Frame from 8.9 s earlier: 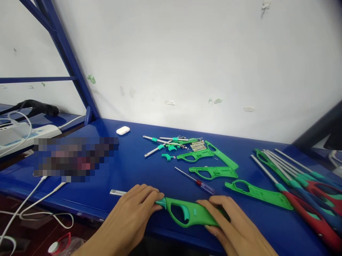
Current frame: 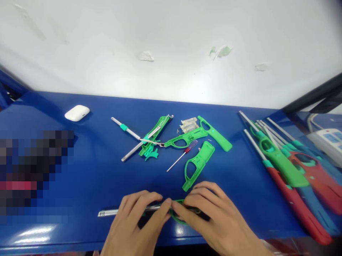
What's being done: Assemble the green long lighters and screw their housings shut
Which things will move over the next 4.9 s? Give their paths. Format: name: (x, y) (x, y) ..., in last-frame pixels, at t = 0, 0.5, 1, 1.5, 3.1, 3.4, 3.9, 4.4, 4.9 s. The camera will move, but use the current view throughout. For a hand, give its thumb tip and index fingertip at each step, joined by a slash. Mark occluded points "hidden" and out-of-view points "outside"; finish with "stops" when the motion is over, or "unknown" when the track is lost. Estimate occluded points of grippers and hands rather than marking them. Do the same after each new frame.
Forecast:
green housing half: (191, 210) (196, 210) (196, 210) (198, 210) (197, 210) stops
metal nozzle tube with teal collar and wires: (136, 210) (135, 209) (136, 208) (136, 208) (136, 207) (136, 205) stops
left hand: (151, 214)/(169, 203) (154, 214)/(171, 204) (156, 213)/(174, 204) (153, 216)/(174, 207) (147, 212)/(161, 203) (145, 212)/(162, 205) unknown
right hand: (186, 214)/(173, 205) (210, 215)/(202, 202) (220, 215)/(208, 214) (222, 222)/(209, 224) (224, 225)/(209, 220) (222, 225)/(208, 216) (222, 218)/(208, 215) (210, 223)/(208, 215) (219, 215)/(208, 216)

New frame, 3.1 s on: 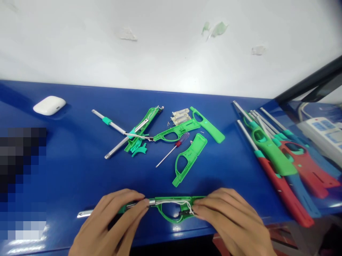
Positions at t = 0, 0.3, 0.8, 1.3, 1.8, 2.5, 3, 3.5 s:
metal nozzle tube with teal collar and wires: (119, 208) (119, 206) (117, 205) (120, 205) (121, 204) (122, 201) stops
right hand: (213, 221)/(197, 216) (211, 222)/(197, 212) (210, 215)/(196, 212) (199, 220)/(198, 211) (208, 213)/(197, 212) (209, 214)/(195, 214) (210, 214)/(195, 212) (209, 218)/(192, 213)

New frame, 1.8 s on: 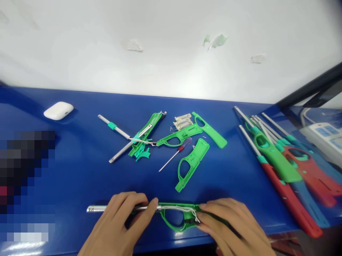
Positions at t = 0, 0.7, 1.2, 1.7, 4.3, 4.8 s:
green housing half: (188, 215) (189, 216) (190, 215) (189, 215) (196, 218) (194, 217)
left hand: (121, 221)/(156, 203) (137, 221)/(168, 203) (156, 210)/(174, 205) (155, 213)/(176, 208) unknown
right hand: (212, 219)/(201, 219) (213, 220)/(199, 221) (214, 221)/(198, 219) (213, 224)/(196, 220) outside/(199, 212) (221, 226)/(197, 208)

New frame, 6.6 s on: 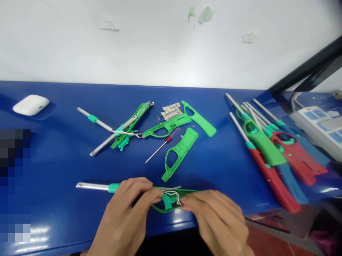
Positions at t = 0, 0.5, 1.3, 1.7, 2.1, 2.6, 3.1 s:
metal nozzle tube with teal collar and wires: (114, 188) (112, 192) (113, 195) (112, 198) (112, 201) stops
left hand: (144, 196)/(162, 194) (142, 198)/(163, 195) (145, 198)/(163, 195) (147, 202)/(165, 195) (148, 201)/(165, 194) (158, 213)/(166, 194) (160, 211)/(169, 200)
right hand: (193, 201)/(184, 207) (188, 203)/(182, 206) (187, 205)/(184, 217) (195, 202)/(185, 206) (195, 200)/(184, 204) (195, 212)/(182, 199) (190, 199)/(173, 191)

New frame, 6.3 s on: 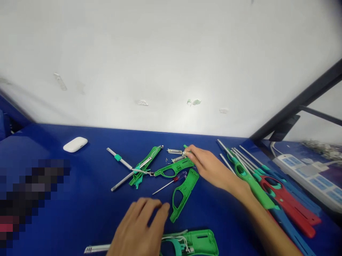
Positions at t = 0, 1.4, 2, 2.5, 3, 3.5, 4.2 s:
small clear gas tank: (184, 154) (195, 152) (199, 150) (172, 180) (174, 180) stops
right hand: (188, 155)/(187, 159) (199, 151)/(195, 154) (200, 150)/(195, 153) (172, 181)/(167, 182) (171, 183)/(166, 178) stops

